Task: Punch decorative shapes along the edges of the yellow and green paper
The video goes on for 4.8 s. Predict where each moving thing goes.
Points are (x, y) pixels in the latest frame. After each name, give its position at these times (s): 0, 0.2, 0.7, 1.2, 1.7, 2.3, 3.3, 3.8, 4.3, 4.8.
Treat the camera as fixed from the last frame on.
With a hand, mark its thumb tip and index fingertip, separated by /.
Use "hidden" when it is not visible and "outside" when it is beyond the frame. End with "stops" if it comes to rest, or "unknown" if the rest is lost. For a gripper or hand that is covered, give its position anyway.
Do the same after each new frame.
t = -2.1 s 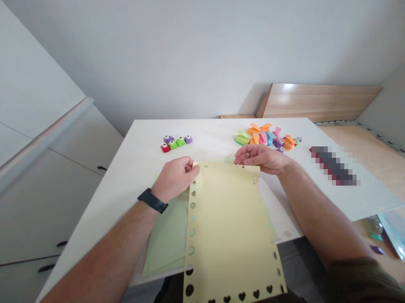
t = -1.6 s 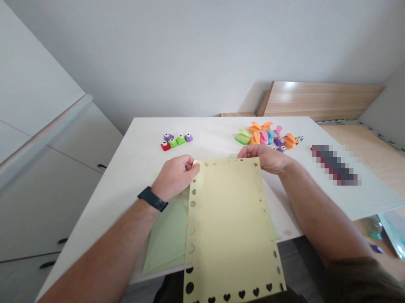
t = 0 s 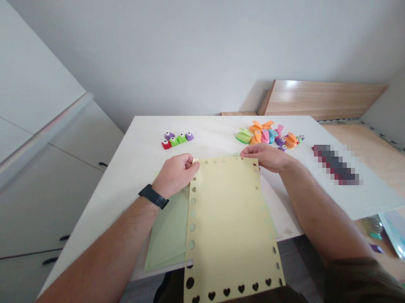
right hand: (243, 158)/(244, 162) (243, 159)/(244, 163) (244, 156)/(247, 159) (261, 150)/(260, 151) (266, 149)/(267, 150) (243, 159)/(234, 155) (269, 160)/(261, 157) (271, 157)/(265, 157) (272, 156)/(266, 157) (272, 153)/(267, 152)

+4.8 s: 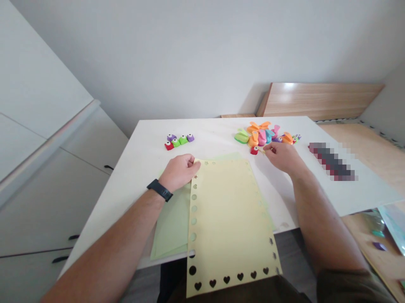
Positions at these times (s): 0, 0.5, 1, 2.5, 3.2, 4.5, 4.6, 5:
yellow paper sheet with punched edges: (227, 212) (228, 213) (227, 214) (224, 206) (222, 204) (219, 206) stops
purple craft punch: (190, 138) (190, 138) (190, 138) (235, 150) (233, 149) (233, 153) stops
left hand: (201, 164)/(196, 170) (200, 164)/(195, 170) (198, 164)/(194, 170) (196, 159)/(192, 165) (196, 157)/(195, 161) (195, 158)/(191, 164) stops
right hand: (268, 151)/(264, 151) (262, 145)/(260, 139) (240, 151)/(237, 143) (235, 150)/(236, 150) (235, 150)/(234, 149) (236, 152)/(235, 155) stops

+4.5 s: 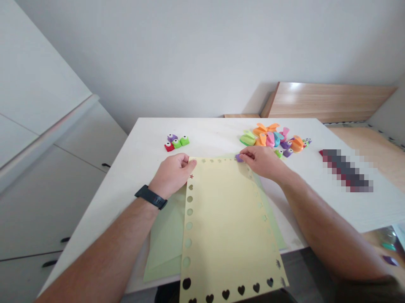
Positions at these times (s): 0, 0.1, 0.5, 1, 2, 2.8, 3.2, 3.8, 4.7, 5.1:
right hand: (243, 156)/(241, 159) (242, 156)/(241, 159) (242, 157)/(242, 160) (243, 157)/(242, 160) (250, 158)/(241, 157) (250, 162)/(240, 162) (247, 160)/(240, 162) (250, 157)/(241, 158) (244, 160)/(242, 159) (244, 159)/(243, 159)

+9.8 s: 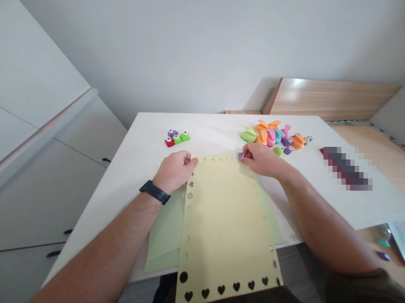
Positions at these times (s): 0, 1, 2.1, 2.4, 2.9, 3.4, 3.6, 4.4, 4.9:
yellow paper sheet with punched edges: (222, 215) (220, 215) (210, 202) (208, 200) (209, 202) (210, 204) stops
left hand: (197, 160)/(193, 167) (198, 160)/(193, 167) (188, 153)/(183, 156) (183, 152)/(179, 156) (184, 154)/(179, 159) (185, 155)/(178, 162) stops
right hand: (244, 159)/(246, 157) (246, 150)/(246, 149) (246, 149)/(247, 148) (245, 151)/(243, 147) (240, 157)/(240, 159) (246, 156)/(243, 160) (247, 159)/(239, 160) (253, 163)/(240, 161) (272, 166)/(261, 162)

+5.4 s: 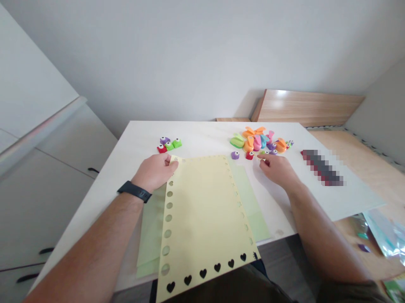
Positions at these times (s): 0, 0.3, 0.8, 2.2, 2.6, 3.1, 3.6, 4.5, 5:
yellow paper sheet with punched edges: (201, 210) (202, 210) (206, 211) (206, 214) (209, 216) (210, 218) (209, 219) (206, 205) (206, 205)
purple craft punch: (235, 155) (235, 155) (234, 155) (244, 152) (243, 152) (243, 152) hidden hidden hidden
green craft punch: (177, 143) (177, 143) (177, 143) (177, 143) (177, 143) (178, 144) (218, 144) (235, 143) (234, 146)
left hand: (178, 163)/(170, 170) (178, 163)/(170, 170) (179, 163)/(172, 169) (179, 164)/(171, 170) (178, 164)/(172, 170) (178, 164)/(174, 170) (181, 163)/(177, 169) (184, 154)/(183, 156) (186, 155)/(183, 156)
right hand: (263, 162)/(258, 157) (262, 159)/(259, 155) (234, 153)/(233, 149) (244, 150)/(246, 149) (209, 152)/(209, 145) (176, 145)/(178, 140) (215, 150)/(215, 140) (233, 146)/(233, 141) (234, 144)/(231, 144)

